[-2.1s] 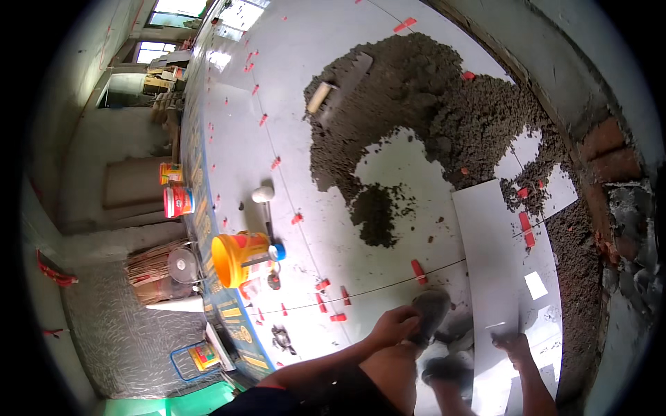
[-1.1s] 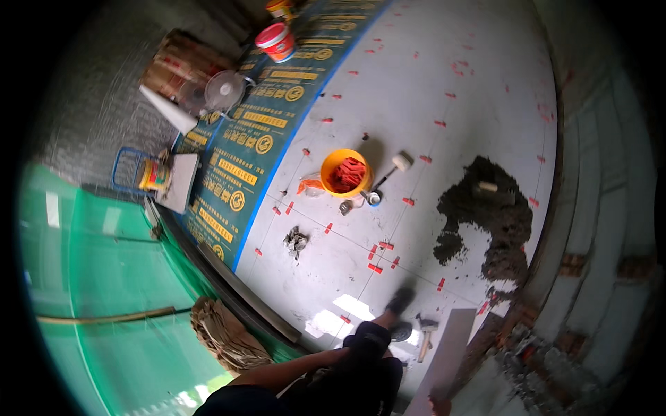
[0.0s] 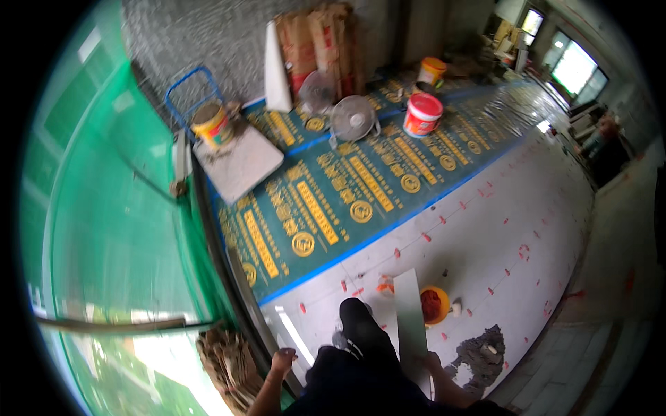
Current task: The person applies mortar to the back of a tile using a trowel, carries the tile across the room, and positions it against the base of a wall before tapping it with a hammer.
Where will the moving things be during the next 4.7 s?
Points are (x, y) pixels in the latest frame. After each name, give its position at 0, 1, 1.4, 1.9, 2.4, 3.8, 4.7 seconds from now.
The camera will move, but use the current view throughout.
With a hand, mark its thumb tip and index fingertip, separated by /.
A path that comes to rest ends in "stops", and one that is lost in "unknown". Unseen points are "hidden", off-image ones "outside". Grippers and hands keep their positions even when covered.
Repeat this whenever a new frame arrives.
long narrow tile: (412, 338) (418, 160) (430, 135) (455, 116) (453, 98) (430, 111) (417, 104)
left hand: (294, 352)/(295, 353) (347, 104)/(346, 99) (390, 99)/(392, 102) (442, 114)/(429, 124) (442, 90)/(440, 102) (435, 113)/(438, 120) (425, 110)/(419, 108)
right hand: (412, 357)/(419, 360) (381, 150)/(384, 154) (408, 129)/(409, 131) (449, 107)/(447, 107) (479, 87)/(478, 88) (467, 82)/(466, 84) (439, 87)/(437, 86)

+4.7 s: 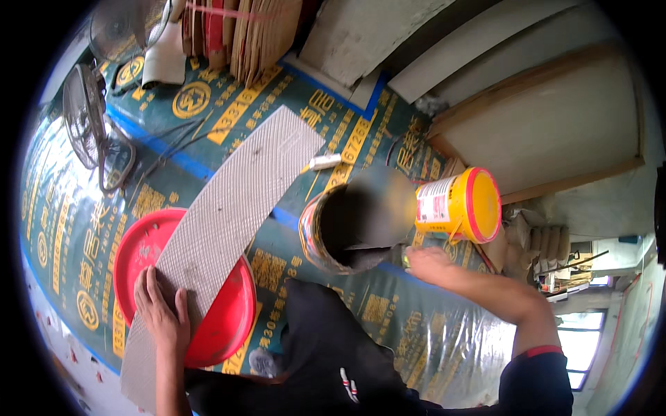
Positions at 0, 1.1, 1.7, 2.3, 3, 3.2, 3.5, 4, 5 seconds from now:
long narrow tile: (206, 244) (195, 255) (176, 293) (182, 275) (196, 269) (202, 277) (203, 281) (198, 294) (200, 287)
trowel with green handle: (387, 250) (403, 243) (387, 228) (374, 200) (368, 226) (370, 227) (387, 233) (337, 215) (318, 201)
left hand: (176, 293)/(148, 267) (179, 281)/(149, 260) (181, 280)/(151, 262) (178, 281)/(150, 262) (188, 296)/(158, 272) (195, 304)/(163, 282) (199, 304)/(168, 281) (182, 299)/(158, 283) (224, 330)/(173, 298)
right hand: (411, 266)/(414, 257) (414, 264)/(426, 247) (424, 224)/(428, 221) (398, 204)/(397, 199) (390, 237)/(389, 226) (394, 241)/(392, 222) (411, 253)/(412, 247) (385, 229)/(379, 212) (344, 237)/(349, 216)

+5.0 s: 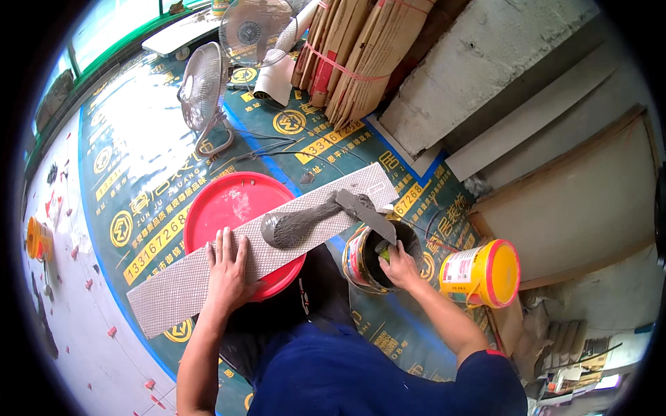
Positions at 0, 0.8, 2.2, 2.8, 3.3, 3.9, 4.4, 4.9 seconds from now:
trowel with green handle: (373, 220) (382, 204) (392, 267) (371, 234) (287, 279) (400, 205) (409, 202) (397, 209)
left hand: (262, 285)/(240, 237) (251, 281)/(239, 236) (249, 282)/(242, 235) (206, 259)/(192, 238) (146, 282)/(127, 282) unknown
right hand: (381, 260)/(389, 245) (377, 241)/(388, 230) (411, 287)/(406, 297) (406, 242)/(391, 259) (316, 299)/(328, 303) (418, 230)/(428, 220) (428, 217)/(426, 227) (416, 233)/(419, 230)

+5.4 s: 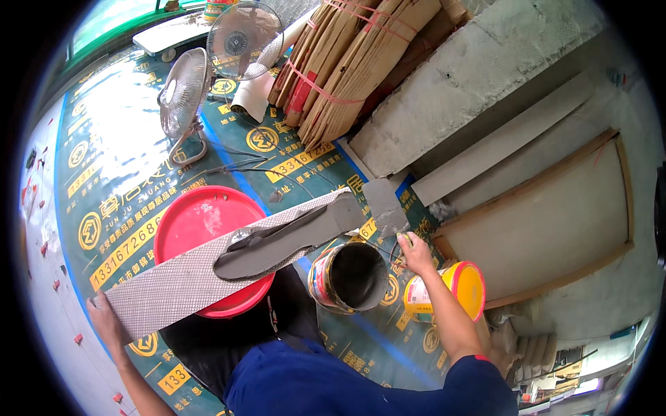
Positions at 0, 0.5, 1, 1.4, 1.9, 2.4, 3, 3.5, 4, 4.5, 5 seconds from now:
trowel with green handle: (388, 213) (376, 187) (345, 208) (326, 215) (344, 188) (278, 221) (356, 177) (246, 229) (358, 221) (331, 268) (314, 243)
left hand: (97, 290)/(93, 296) (94, 283)/(105, 302) (91, 281)/(105, 295) (88, 287)/(101, 302) (90, 286)/(103, 300) (89, 288)/(102, 302) (91, 285)/(100, 296) (91, 283)/(101, 297) (100, 282)/(105, 300) stops
right hand: (398, 236)/(405, 232) (386, 209)/(397, 204) (375, 224)/(379, 215) (359, 239)/(362, 230) (365, 214)/(375, 205) (310, 246)/(318, 233) (374, 206)/(383, 201) (277, 236)/(288, 243) (387, 238)/(383, 250) (365, 283)/(368, 293) (352, 255)/(353, 268)

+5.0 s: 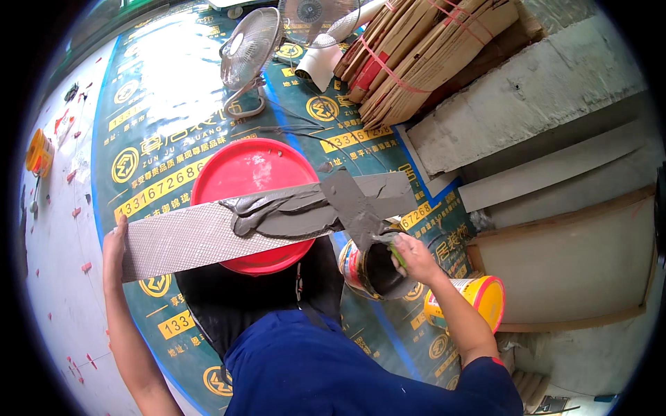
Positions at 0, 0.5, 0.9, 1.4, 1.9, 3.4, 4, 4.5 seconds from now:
long narrow tile: (268, 220) (266, 221) (262, 221) (258, 223) (268, 217) (269, 223) (265, 219) (251, 223)
trowel with green handle: (359, 218) (289, 266) (251, 285) (215, 290) (379, 213) (361, 242) (206, 263) (250, 197)
right hand: (395, 239)/(392, 253) (339, 278)/(349, 288) (295, 288)/(314, 294) (251, 304)/(268, 297) (385, 249)/(381, 255) (396, 257)/(380, 272) (243, 271)/(260, 267) (289, 209)/(300, 206)

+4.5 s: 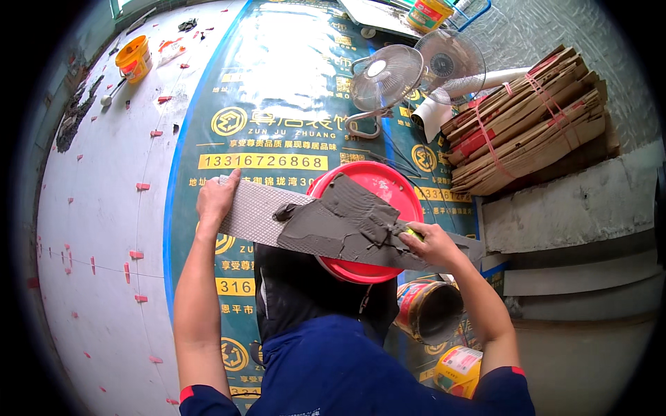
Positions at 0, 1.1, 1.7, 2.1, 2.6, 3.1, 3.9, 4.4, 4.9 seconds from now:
long narrow tile: (352, 233) (345, 226) (356, 228) (352, 223) (350, 232) (361, 236) (366, 237) (346, 234) (346, 234)
trowel with green handle: (369, 213) (341, 190) (313, 242) (271, 260) (291, 253) (458, 335) (452, 324) (396, 237) (302, 192)
left hand: (240, 171)/(225, 186) (237, 173)/(224, 188) (236, 172)/(225, 189) (227, 176)/(237, 185) (219, 179)/(235, 185) (203, 179)/(220, 181) (201, 177)/(218, 181) (192, 226)/(208, 238) (199, 293)/(213, 303)
right hand: (402, 237)/(406, 238) (374, 204)/(381, 214) (355, 263)/(362, 279) (315, 274)/(327, 286) (338, 290)/(342, 300) (457, 355)/(457, 358) (450, 344)/(445, 349) (405, 322)/(407, 300) (329, 262)/(335, 238)

